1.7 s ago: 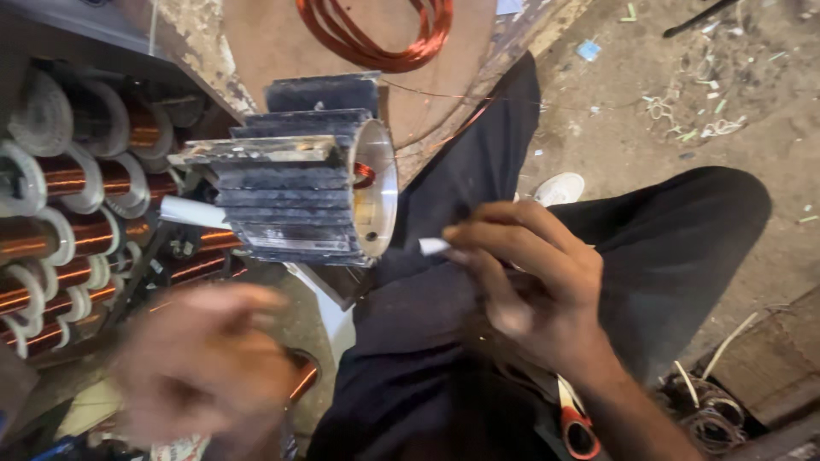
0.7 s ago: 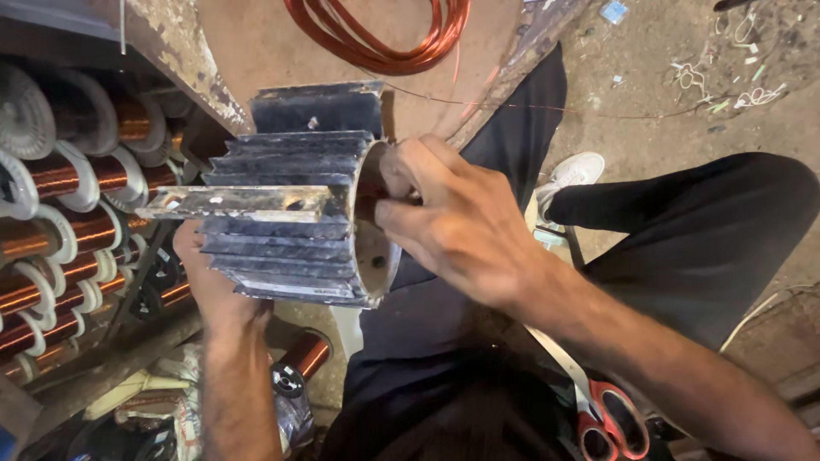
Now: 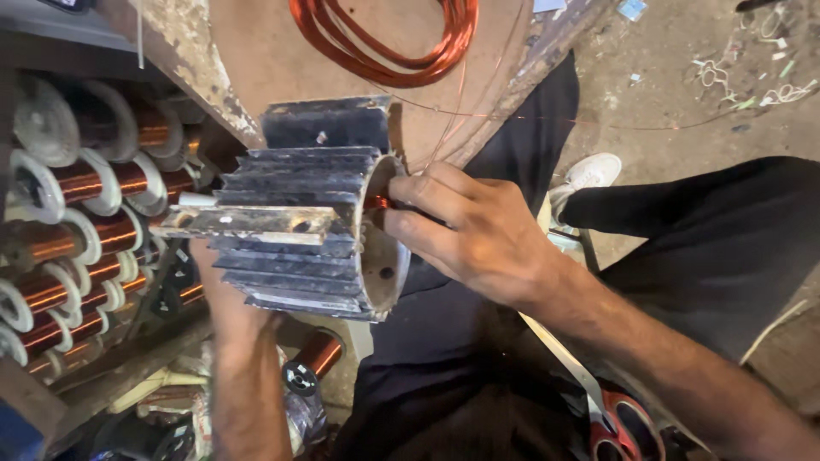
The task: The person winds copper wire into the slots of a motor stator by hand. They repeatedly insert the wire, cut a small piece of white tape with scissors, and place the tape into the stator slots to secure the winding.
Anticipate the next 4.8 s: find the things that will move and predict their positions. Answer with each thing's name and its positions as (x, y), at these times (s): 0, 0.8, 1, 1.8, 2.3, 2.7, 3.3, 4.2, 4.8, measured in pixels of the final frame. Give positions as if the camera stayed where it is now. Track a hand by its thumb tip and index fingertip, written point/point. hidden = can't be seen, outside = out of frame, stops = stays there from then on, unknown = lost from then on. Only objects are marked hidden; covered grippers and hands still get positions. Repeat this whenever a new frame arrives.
finned metal motor stator: (307, 218) (306, 213) (307, 214) (295, 210) (293, 196) (293, 197) (300, 205) (308, 230) (310, 213)
left hand: (250, 205)/(259, 191) (257, 208)/(266, 200) (258, 215)/(267, 208) (292, 239)/(283, 217) (295, 221)/(281, 211) (301, 221)/(282, 215) (294, 207)/(193, 184) (289, 230)/(256, 220) (300, 224)/(237, 173)
right hand: (411, 237)/(394, 219) (417, 243)/(394, 229) (420, 272)/(394, 230) (435, 254)/(392, 215) (422, 229)/(367, 224) (383, 236)/(365, 205) (393, 226)/(403, 134) (403, 118)/(412, 78) (402, 144)/(399, 116)

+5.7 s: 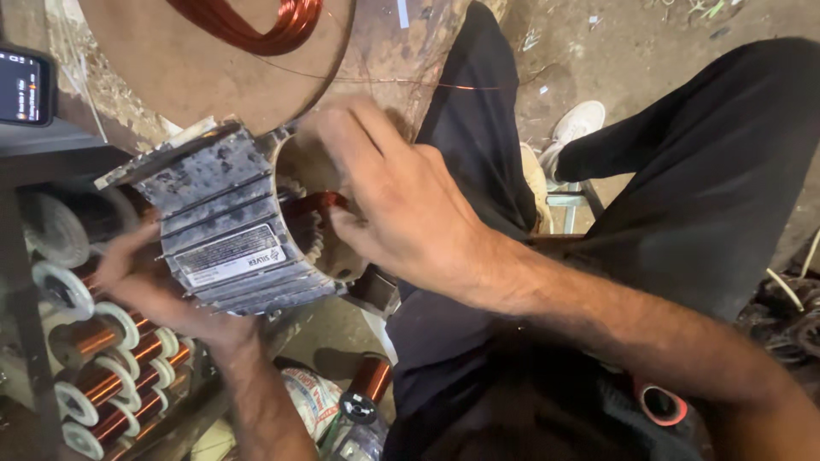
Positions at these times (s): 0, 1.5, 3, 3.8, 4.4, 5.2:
finned metal motor stator: (246, 218) (252, 223) (271, 214) (259, 216) stops
left hand: (239, 233)/(170, 230) (227, 215)/(120, 184) (254, 220)/(212, 190) (254, 217)/(186, 175) (232, 230)/(129, 166) (249, 202)/(145, 167)
right hand: (349, 204)/(313, 132) (342, 205)/(327, 188) (333, 210)/(313, 201) (336, 208)/(319, 190) (332, 230)/(318, 212) (351, 202)/(323, 181)

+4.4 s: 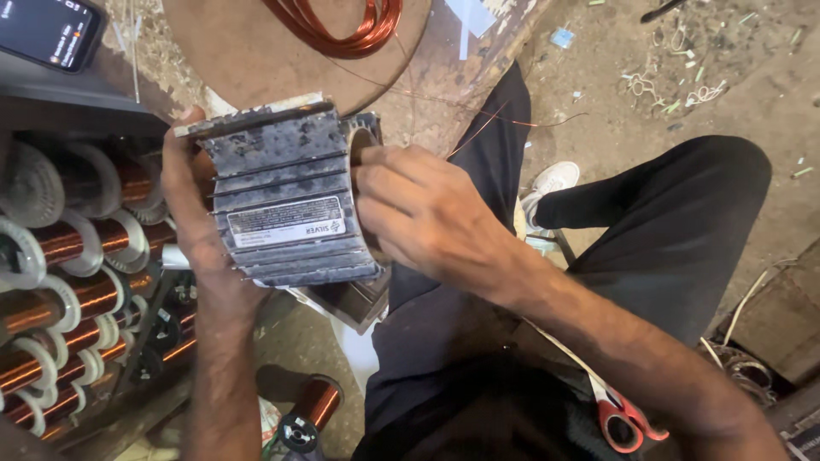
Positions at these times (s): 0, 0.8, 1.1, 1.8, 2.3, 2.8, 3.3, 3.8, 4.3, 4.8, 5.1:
finned metal motor stator: (290, 195) (312, 190) (323, 188) (369, 182) (365, 184) (366, 182) (398, 153) (388, 136) (309, 187) stops
small white tape piece: (471, 13) (471, 13) (471, 13) (471, 13) (471, 13) (471, 13) (471, 13) (471, 13) (471, 13) (471, 70) (610, 172)
left hand: (275, 204)/(186, 127) (288, 182)/(203, 130) (290, 193)/(273, 164) (285, 185)/(192, 135) (289, 181)/(182, 125) (294, 182)/(184, 126) (298, 182)/(221, 126) (291, 164)/(212, 115) (220, 202)/(229, 178) (409, 318)/(397, 292) (562, 280)/(550, 231)
right hand: (369, 219)/(363, 198) (392, 195)/(372, 171) (393, 206)/(372, 183) (378, 194)/(363, 182) (382, 189)/(369, 172) (386, 194)/(372, 171) (383, 175)/(371, 150) (391, 172)/(367, 151) (436, 133)/(407, 101) (505, 74)/(490, 66) (625, 196)/(608, 178)

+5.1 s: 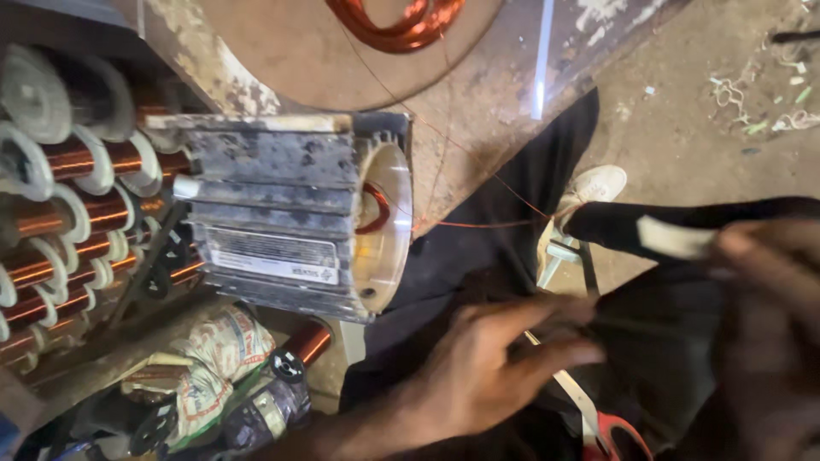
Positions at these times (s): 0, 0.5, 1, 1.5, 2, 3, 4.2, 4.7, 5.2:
red-handled scissors: (592, 416) (592, 416) (641, 404) (659, 385) (647, 376) (629, 355) (558, 427) stops
small white tape piece: (675, 238) (638, 278) (699, 308) (698, 302) (680, 288) (695, 284) (674, 363) (620, 331) (596, 344)
left hand: (584, 354)/(585, 289) (640, 294)/(647, 273) (716, 330)/(728, 297) (730, 332)/(732, 290) (707, 318)/(709, 280) (687, 310)/(695, 252) (659, 367)/(670, 359) (599, 367)/(613, 360) (568, 365)/(581, 357)
right hand: (685, 272)/(672, 250) (623, 402)/(639, 397) (620, 445)/(634, 405) (576, 412)/(623, 403) (576, 405)/(622, 405) (556, 401)/(587, 355) (628, 324)/(637, 306) (651, 330)/(660, 326) (623, 354)/(635, 339)

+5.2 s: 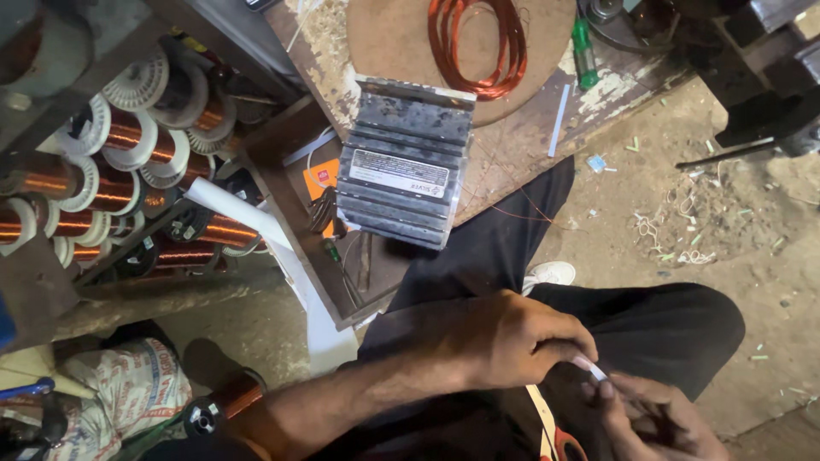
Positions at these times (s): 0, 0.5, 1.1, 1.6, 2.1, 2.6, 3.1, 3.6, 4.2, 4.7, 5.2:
finned metal motor stator: (405, 163) (405, 163) (405, 163) (405, 163) (405, 163) (405, 163) (397, 161) (392, 166) (394, 170) (378, 171) (379, 174)
small white tape piece: (591, 368) (575, 340) (560, 325) (552, 317) (529, 310) (509, 228) hidden hidden hidden hidden hidden
left hand: (579, 358)/(590, 352) (555, 343)/(573, 333) (549, 326)/(560, 309) (540, 304)/(550, 294) (528, 304)/(533, 286) (357, 198)/(350, 177) (388, 130)/(393, 115) (385, 140)/(388, 123) (383, 124)/(394, 117) (377, 173)/(375, 144) (366, 142)/(375, 131)
right hand: (609, 390)/(619, 376) (588, 360)/(585, 339) (564, 343)/(577, 319) (553, 324)/(566, 306) (532, 323)/(546, 296) (519, 251)/(526, 240) (479, 198)/(477, 183) (488, 192)/(486, 178) (476, 196)/(469, 175) (476, 201)/(475, 176) (473, 201)/(469, 172)

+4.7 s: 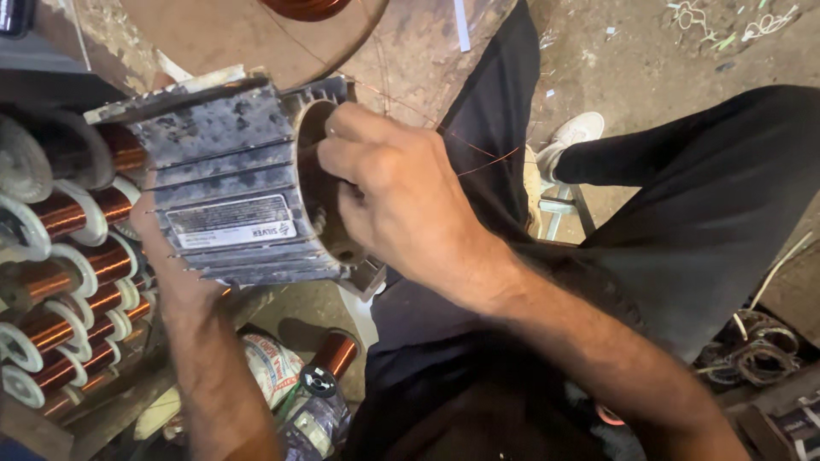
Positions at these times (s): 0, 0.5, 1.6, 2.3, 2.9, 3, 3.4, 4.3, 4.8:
finned metal motor stator: (241, 179) (240, 187) (264, 184) (251, 154) (250, 145) (254, 142) (243, 158) (242, 165) (241, 170)
left hand: (237, 186)/(213, 152) (190, 165)/(197, 140) (211, 179)/(215, 169) (224, 163)/(203, 146) (209, 161)/(188, 139) (208, 162)/(187, 144) (211, 168)/(198, 148) (212, 167)/(199, 144) (213, 174)/(195, 150)
right hand: (352, 181)/(328, 155) (350, 181)/(323, 147) (337, 212)/(328, 194) (326, 238)/(280, 228) (343, 208)/(325, 201) (338, 216)/(326, 209) (332, 219)/(299, 210) (293, 183)/(258, 108) (281, 183)/(165, 138)

